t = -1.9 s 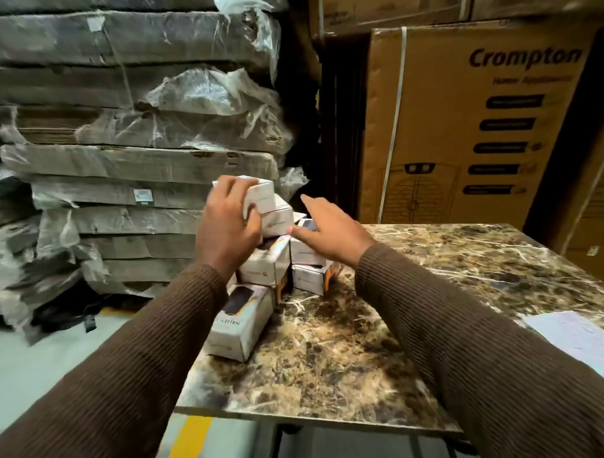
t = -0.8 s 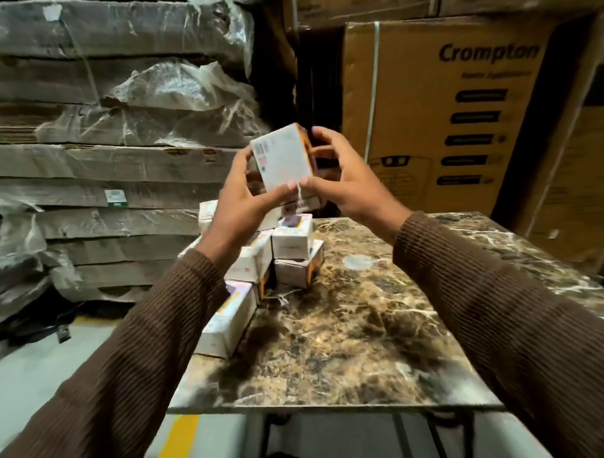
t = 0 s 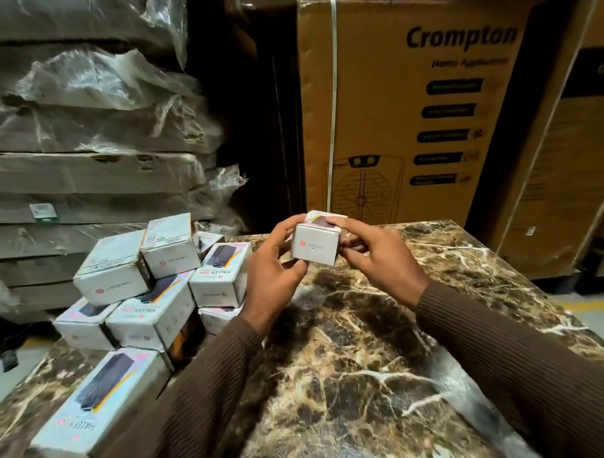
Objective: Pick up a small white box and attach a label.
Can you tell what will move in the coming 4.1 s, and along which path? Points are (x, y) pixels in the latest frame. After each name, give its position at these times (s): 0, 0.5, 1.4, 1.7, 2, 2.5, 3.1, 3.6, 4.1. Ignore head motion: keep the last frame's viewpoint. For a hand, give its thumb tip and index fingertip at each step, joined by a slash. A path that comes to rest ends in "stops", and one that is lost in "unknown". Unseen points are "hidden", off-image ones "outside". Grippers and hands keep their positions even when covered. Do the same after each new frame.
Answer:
small white Halley product box: (318, 238) (339, 302) (342, 295) (341, 294) (346, 306) (344, 309) (345, 318) (348, 311) (350, 315)
left hand: (305, 263)/(303, 217) (319, 313)/(318, 305) (327, 301)/(316, 278) (328, 307)/(310, 260) (326, 305)/(327, 276) (325, 295)/(327, 283) (340, 301)/(338, 280) (328, 299)/(334, 288) (333, 307)/(340, 296)
right hand: (347, 249)/(331, 211) (371, 310)/(349, 294) (359, 305)/(359, 270) (360, 308)/(361, 264) (360, 297)/(357, 271) (375, 280)/(364, 272) (376, 286)/(363, 282) (368, 294)/(366, 281) (389, 286)/(389, 270)

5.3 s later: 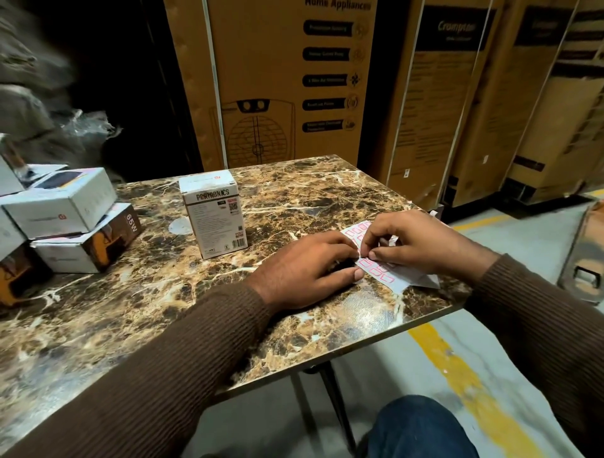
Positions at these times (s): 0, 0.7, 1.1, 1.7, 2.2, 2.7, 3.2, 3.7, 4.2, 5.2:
small red-bordered label: hidden hidden (377, 245) (375, 225) (258, 162) (217, 178) (215, 184) (207, 190) stops
white sheet of red-bordered labels: (379, 262) (379, 255) (380, 259) (350, 244) stops
left hand: (361, 268)/(356, 254) (363, 269)/(357, 251) (364, 269)/(357, 251) (340, 236)/(340, 230) (209, 144)/(218, 134) (199, 198)/(194, 174) (197, 194)/(197, 183) stops
right hand: (369, 256)/(363, 254) (374, 243)/(373, 251) (378, 239)/(378, 245) (378, 220)/(372, 228) (263, 152)/(257, 160) (226, 171)/(221, 172) (224, 179)/(218, 178) (213, 184)/(212, 183) (214, 182)/(211, 179) (216, 186)/(214, 181)

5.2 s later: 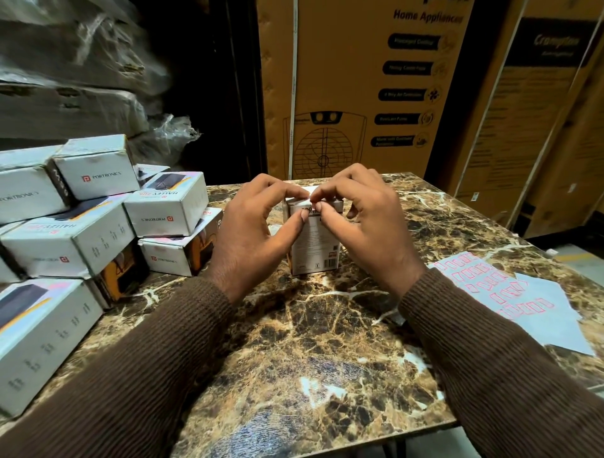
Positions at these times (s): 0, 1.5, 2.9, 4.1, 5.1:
small white Halley product box: (313, 233) (314, 233) (313, 220) (312, 224) (310, 225)
left hand: (303, 209)/(300, 195) (300, 211)/(295, 194) (291, 214)/(289, 196) (288, 209)/(283, 187) (459, 292)/(453, 266)
right hand: (323, 202)/(320, 196) (324, 203)/(316, 193) (333, 206)/(329, 190) (337, 196)/(336, 182) (492, 272)/(482, 266)

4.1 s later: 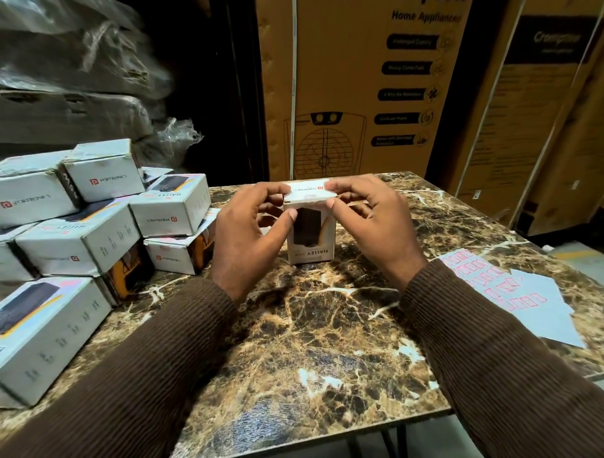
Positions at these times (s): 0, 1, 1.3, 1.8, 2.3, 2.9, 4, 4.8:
small red-bordered label: hidden hidden hidden hidden (451, 269) (471, 263) (328, 186) (319, 196)
white sheet of red-bordered labels: (491, 283) (491, 283) (491, 300) (495, 307) (498, 304) (489, 281) stops
left hand: (287, 208)/(282, 187) (453, 287)/(447, 262) (427, 270)/(444, 267) (424, 271)/(445, 268) (423, 271)/(442, 263) (405, 264)/(438, 247) (295, 192)/(300, 182) (303, 203)/(301, 190)
right hand: (334, 196)/(333, 182) (486, 268)/(476, 262) (470, 274)/(460, 270) (454, 284)/(451, 281) (461, 274)/(463, 279) (474, 263)/(473, 265) (337, 181)/(327, 180) (328, 190)/(322, 185)

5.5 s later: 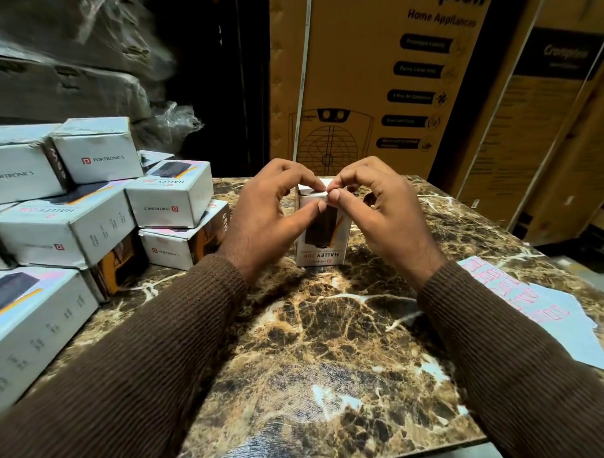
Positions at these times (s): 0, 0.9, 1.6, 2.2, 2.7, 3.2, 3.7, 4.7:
small white Halley product box: (322, 225) (323, 224) (323, 225) (323, 223) (323, 225) (323, 221) (329, 243) (328, 236)
small red-bordered label: (327, 195) (328, 196) (327, 198) (325, 196) (327, 196) (333, 193) (330, 211) (325, 243)
left hand: (323, 199)/(319, 186) (322, 201)/(316, 187) (319, 202)/(311, 189) (318, 203)/(311, 188) (316, 204)/(311, 186) (300, 226)/(280, 215) (311, 231)/(307, 240) (308, 225)/(302, 226)
right hand: (336, 188)/(333, 188) (336, 193)/(336, 189) (340, 195)/(331, 188) (334, 196)/(332, 190) (338, 195)/(331, 190) (344, 214)/(359, 215) (340, 215)/(336, 211) (363, 223)/(359, 224)

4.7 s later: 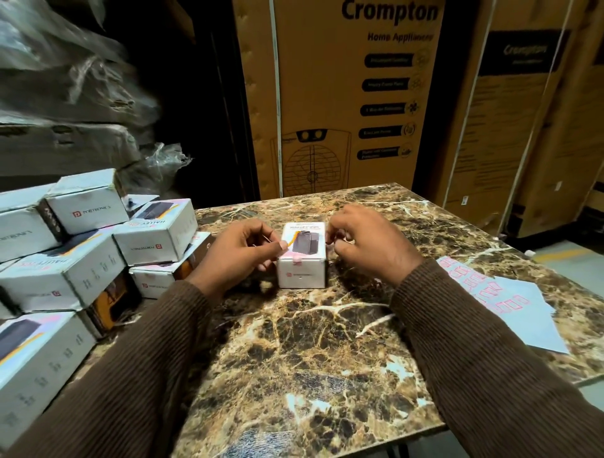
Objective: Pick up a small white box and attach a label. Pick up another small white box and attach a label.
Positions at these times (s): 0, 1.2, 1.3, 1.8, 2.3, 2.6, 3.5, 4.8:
small white Halley product box: (303, 254) (409, 187) (406, 185) (401, 181) stops
small white Halley product box: (26, 223) (26, 223) (26, 223) (26, 223) (26, 223) (26, 223) (26, 223) (232, 209)
small red-bordered label: (297, 262) hidden hidden (410, 180) (412, 180) hidden hidden hidden
left hand: (282, 246)/(277, 248) (413, 202)/(402, 192) (408, 199)/(400, 186) (401, 200)/(394, 174) (392, 196)/(387, 176) (380, 201)/(381, 189) outside (174, 167)/(185, 168)
right hand: (332, 239)/(328, 240) (434, 188)/(423, 182) (429, 185)/(419, 179) (427, 194)/(415, 176) (440, 189)/(426, 176) (422, 184)/(412, 183) (93, 223)/(89, 224) (246, 151)/(235, 154)

